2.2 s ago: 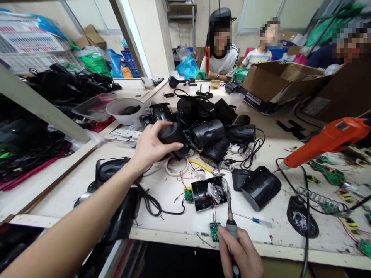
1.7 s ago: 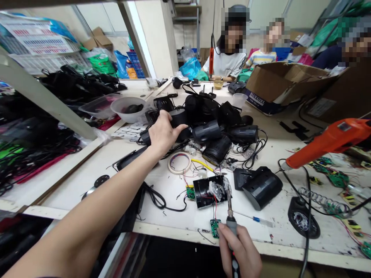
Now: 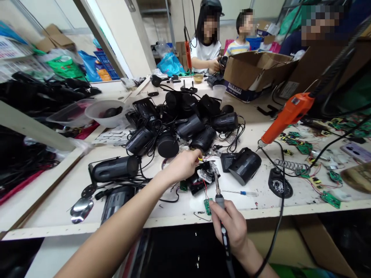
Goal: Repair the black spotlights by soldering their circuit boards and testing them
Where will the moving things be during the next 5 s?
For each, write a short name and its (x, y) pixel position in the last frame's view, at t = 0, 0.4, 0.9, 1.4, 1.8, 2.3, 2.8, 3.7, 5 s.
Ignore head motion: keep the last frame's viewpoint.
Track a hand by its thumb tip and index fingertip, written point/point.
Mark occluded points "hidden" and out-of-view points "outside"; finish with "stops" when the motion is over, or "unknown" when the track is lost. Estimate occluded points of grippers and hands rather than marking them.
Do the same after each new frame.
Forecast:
soldering iron: (220, 203) (220, 201) (219, 202) (218, 203) (238, 215) (223, 215) (221, 217) (227, 219) (243, 261)
green circuit board with wires: (208, 206) (208, 206) (204, 204) (200, 201) (208, 209) stops
left hand: (194, 161)/(202, 158) (182, 175)/(187, 166) (184, 216)/(186, 209) (197, 210)/(198, 203) (198, 214)/(196, 222) (201, 219)/(202, 220) (200, 220)/(200, 224) stops
right hand: (216, 210)/(209, 202) (216, 208)/(210, 201) (198, 205)/(205, 187) (202, 205)/(204, 193) (222, 214)/(221, 207) (215, 215)/(210, 207) (215, 217)/(208, 209) (219, 222)/(214, 211) (241, 268)/(226, 250)

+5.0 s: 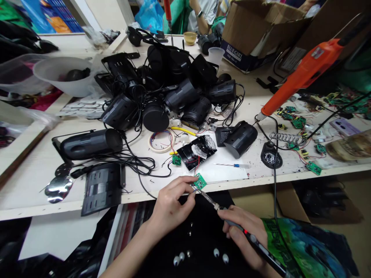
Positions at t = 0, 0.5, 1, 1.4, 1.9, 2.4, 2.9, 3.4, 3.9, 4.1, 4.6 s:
right hand: (232, 229)/(219, 216) (229, 228)/(216, 216) (225, 230)/(213, 221) (234, 230)/(222, 218) (232, 228)/(222, 215) (232, 228)/(221, 216) (233, 227)/(222, 214) (231, 226)/(220, 213) (230, 225)/(218, 214) stops

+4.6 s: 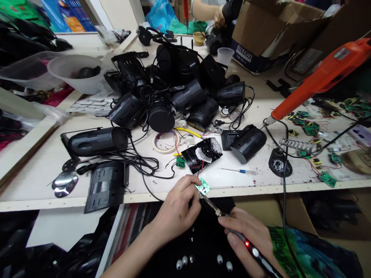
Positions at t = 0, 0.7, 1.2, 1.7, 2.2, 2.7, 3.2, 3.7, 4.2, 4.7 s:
soldering iron: (235, 230) (240, 232) (236, 229) (236, 228) (238, 230) (241, 229) (248, 229) (247, 225) (224, 198) (214, 195)
right hand: (232, 234)/(220, 224) (237, 236)/(225, 223) (234, 232)/(222, 222) (234, 231)/(221, 221) (236, 233)/(222, 222) (239, 232)/(225, 220) (247, 231)/(234, 220) (246, 228)/(236, 213) (219, 198)/(214, 190) (210, 196)/(204, 187)

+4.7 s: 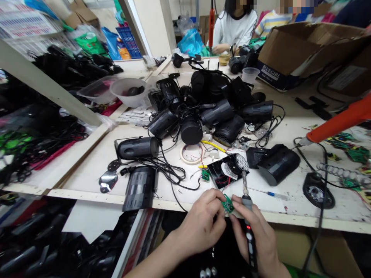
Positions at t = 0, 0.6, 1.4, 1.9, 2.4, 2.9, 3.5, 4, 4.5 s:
soldering iron: (248, 215) (260, 218) (260, 215) (263, 214) hidden outside outside stops
green circuit board with wires: (227, 204) (227, 203) (225, 201) (224, 200) (226, 203) (226, 203) (226, 203) (196, 190) (244, 207)
black power cord: (170, 171) (170, 171) (170, 171) (170, 171) (170, 171) (170, 171) (168, 173) (164, 173) (180, 185)
left hand: (221, 212)/(224, 221) (222, 213)/(228, 218) (187, 199)/(193, 200) (178, 196)/(182, 195) unknown
right hand: (235, 214)/(231, 203) (237, 215)/(233, 204) (237, 216)/(232, 205) (237, 213)/(229, 203) outside outside/(367, 189) (244, 182)/(240, 178) (239, 183)/(236, 184) (249, 189)/(240, 186)

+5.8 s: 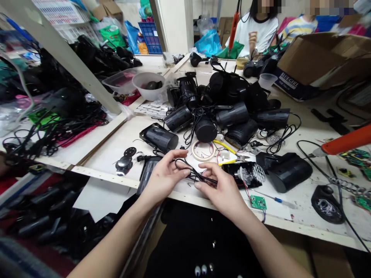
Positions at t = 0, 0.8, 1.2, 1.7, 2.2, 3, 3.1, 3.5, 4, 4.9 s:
green circuit board with wires: (258, 202) (258, 202) (258, 202) (283, 221) (239, 205) (181, 166) (153, 162) (129, 166) (129, 166) (131, 168)
open black spotlight assembly: (245, 175) (245, 175) (244, 174) (243, 172) (240, 171) (151, 146) (123, 145) (114, 153) (114, 148) (128, 147)
black power cord: (191, 171) (196, 169) (190, 180) (160, 135) (180, 169) (96, 148) (59, 151) (56, 152) (75, 154) (102, 157)
black spotlight with bracket: (160, 138) (160, 138) (160, 138) (160, 138) (160, 138) (160, 138) (160, 138) (160, 138) (160, 138) (165, 112)
left hand: (191, 169)/(186, 153) (191, 167)/(189, 163) (213, 180)/(213, 186) (197, 127)/(197, 131) (196, 151)/(190, 156) (117, 144)/(117, 126) (68, 131)/(75, 124) (62, 134)/(62, 132) unknown
right hand: (200, 183)/(199, 169) (214, 179)/(205, 173) (256, 184)/(249, 181) (265, 190)/(260, 181) (254, 186)/(251, 183) (179, 156)/(179, 158) (152, 151)/(153, 152) (130, 151)/(128, 151) (137, 150)/(136, 151) (181, 120)/(179, 111)

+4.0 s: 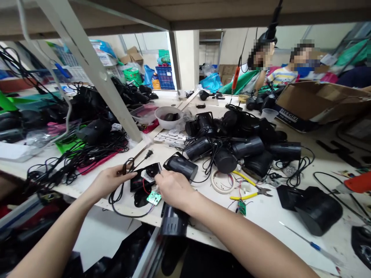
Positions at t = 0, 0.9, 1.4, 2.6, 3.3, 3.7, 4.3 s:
open black spotlight assembly: (146, 178) (157, 177) stops
black power cord: (107, 184) (127, 186) stops
black spotlight with bracket: (181, 166) (202, 149) (168, 55) (239, 197) (275, 231) (272, 227) (272, 230)
right hand: (164, 181)/(161, 181) (225, 160)/(215, 148) (219, 170)/(219, 154) (296, 202)/(264, 195) (300, 227)/(284, 214) (295, 222)/(281, 212) (307, 229)/(299, 221)

